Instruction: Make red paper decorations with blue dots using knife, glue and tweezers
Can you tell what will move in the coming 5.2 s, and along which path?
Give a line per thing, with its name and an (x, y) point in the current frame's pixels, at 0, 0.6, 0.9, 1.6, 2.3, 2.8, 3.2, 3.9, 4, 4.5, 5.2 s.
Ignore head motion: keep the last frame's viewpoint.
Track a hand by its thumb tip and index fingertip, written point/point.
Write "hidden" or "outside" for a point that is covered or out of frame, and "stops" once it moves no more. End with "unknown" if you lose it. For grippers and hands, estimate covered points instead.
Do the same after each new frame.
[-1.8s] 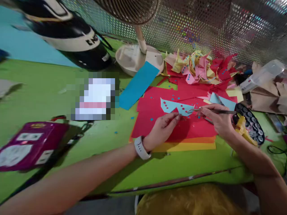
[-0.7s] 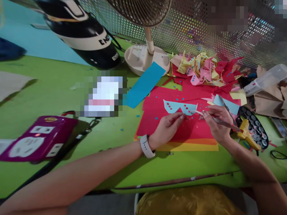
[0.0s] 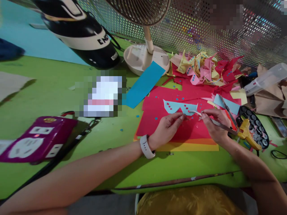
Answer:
light blue paper cutout with red dots: (180, 107) (180, 107) (181, 107) (182, 108) (182, 108) (183, 108) (182, 108) (183, 108) (183, 108) (185, 112) (239, 81)
left hand: (185, 117)/(189, 119) (185, 116)/(188, 120) (185, 117)/(188, 120) (186, 117)/(189, 120) (185, 118)/(189, 121) (185, 118)/(190, 121) (185, 118)/(190, 120) (186, 118)/(190, 120) (187, 118)/(190, 122) (186, 122)/(189, 124) (189, 123)/(190, 121)
right hand: (202, 114)/(201, 112) (202, 117)/(201, 116) (200, 116)/(202, 112) (200, 116)/(202, 113) (200, 117)/(202, 113) (200, 117)/(201, 114) (201, 117)/(202, 114) (202, 116)/(204, 113) (206, 117)/(208, 112) (207, 112)/(203, 105) (242, 92)/(241, 87)

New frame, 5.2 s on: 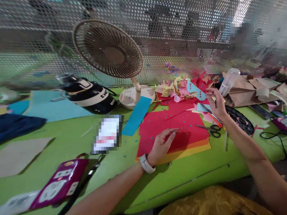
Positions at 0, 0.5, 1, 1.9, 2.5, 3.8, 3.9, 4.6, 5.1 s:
light blue paper cutout with red dots: (196, 90) (217, 40) (183, 83) stops
metal tweezers: (214, 100) (232, 77) hidden hidden (211, 129) stops
red paper sheet: (173, 134) (173, 134) (173, 134) (173, 134) (173, 134) (169, 133) (169, 133) (170, 116) (166, 108)
small black scissors: (210, 129) (210, 129) (210, 129) (213, 123) (214, 120) (215, 124) stops
left hand: (177, 132)/(179, 130) (176, 132)/(179, 131) (176, 133)/(179, 131) (184, 162)/(184, 139) (179, 174)/(181, 148) (163, 160)/(168, 144) (161, 159)/(168, 145) (141, 122)/(135, 122) (137, 125)/(128, 111)
right hand: (207, 95)/(206, 91) (227, 67)/(226, 62) (204, 89)/(202, 88) unknown

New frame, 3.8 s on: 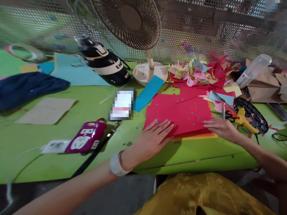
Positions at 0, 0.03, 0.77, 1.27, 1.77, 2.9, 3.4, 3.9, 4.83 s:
red paper sheet: (178, 116) (179, 115) (183, 98) (182, 89) (188, 89) (184, 111) (191, 105) (189, 101) (188, 115)
left hand: (170, 139)/(176, 126) (169, 137)/(175, 127) (156, 98)/(149, 98) (154, 99)/(144, 83) (148, 85)/(144, 76) unknown
right hand: (209, 128)/(202, 128) (209, 127)/(203, 127) (218, 94)/(217, 91) (242, 81)/(242, 79) (237, 97)/(240, 91) (199, 96)/(192, 98) (197, 95)/(199, 86) (228, 91)/(214, 92) (210, 108)/(210, 106)

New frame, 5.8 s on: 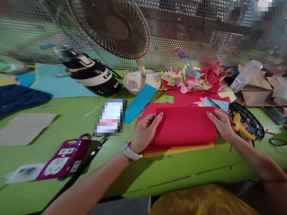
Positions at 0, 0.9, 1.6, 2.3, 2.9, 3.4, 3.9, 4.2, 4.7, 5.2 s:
red paper sheet: (185, 126) (185, 127) (189, 136) (187, 142) (175, 141) (178, 135) (179, 133) (179, 133) (179, 130) (180, 129)
left hand: (165, 114)/(159, 122) (164, 115)/(161, 122) (170, 128)/(169, 126) (187, 125)/(182, 130) (182, 123)/(174, 126) (183, 119)/(179, 122) (184, 119)/(180, 122) (183, 119)/(179, 122) (184, 115)/(181, 118) (184, 115)/(181, 118)
right hand: (207, 113)/(215, 121) (207, 113)/(216, 121) (204, 116)/(212, 123) (201, 121)/(209, 127) (187, 151)/(180, 131) (184, 165)/(177, 138) (185, 172)/(176, 141) (186, 171)/(174, 145) (186, 169)/(176, 140) (186, 173)/(176, 141)

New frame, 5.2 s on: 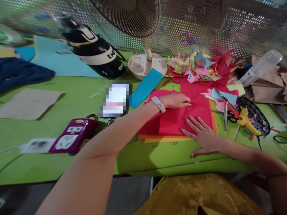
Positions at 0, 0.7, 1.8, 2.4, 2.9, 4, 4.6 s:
left hand: (190, 105)/(187, 108) (193, 150)/(196, 123) (189, 157)/(197, 130) (190, 159)/(197, 132) (190, 159)/(198, 131) (165, 163)/(177, 136) (141, 156)/(159, 140)
right hand: (189, 160)/(181, 129) (189, 158)/(183, 131) (205, 159)/(199, 134) (198, 136)/(200, 136) (195, 135)/(200, 133) (205, 135)/(211, 132) (206, 135)/(212, 132)

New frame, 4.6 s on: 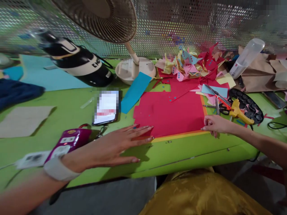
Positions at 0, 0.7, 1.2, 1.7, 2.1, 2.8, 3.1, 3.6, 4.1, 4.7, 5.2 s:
red paper sheet: (178, 119) (180, 117) (181, 117) (178, 106) (162, 101) (164, 106) (165, 107) (164, 106) (164, 105) (164, 104) (167, 105)
orange and black utility knife: (219, 97) (219, 97) (219, 97) (219, 97) (219, 97) (215, 93) (214, 93) (213, 93) (218, 83) (209, 102) (206, 109)
left hand: (136, 158)/(152, 140) (170, 113)/(166, 101) (178, 120)/(175, 98) (162, 104)/(161, 101) (151, 102)/(148, 99) (153, 106)/(151, 103) (153, 106)/(152, 103) (155, 106)/(152, 103) (153, 106)/(150, 103) (151, 104)/(149, 103) unknown
right hand: (200, 130)/(206, 127) (193, 114)/(195, 100) (191, 111)/(193, 105) (195, 101)/(197, 94) (222, 101)/(221, 96) (221, 95)/(220, 95) (216, 104)/(218, 105) (217, 98)/(218, 96) (224, 93)/(225, 89) (216, 109)/(218, 106) (207, 111)/(205, 107)

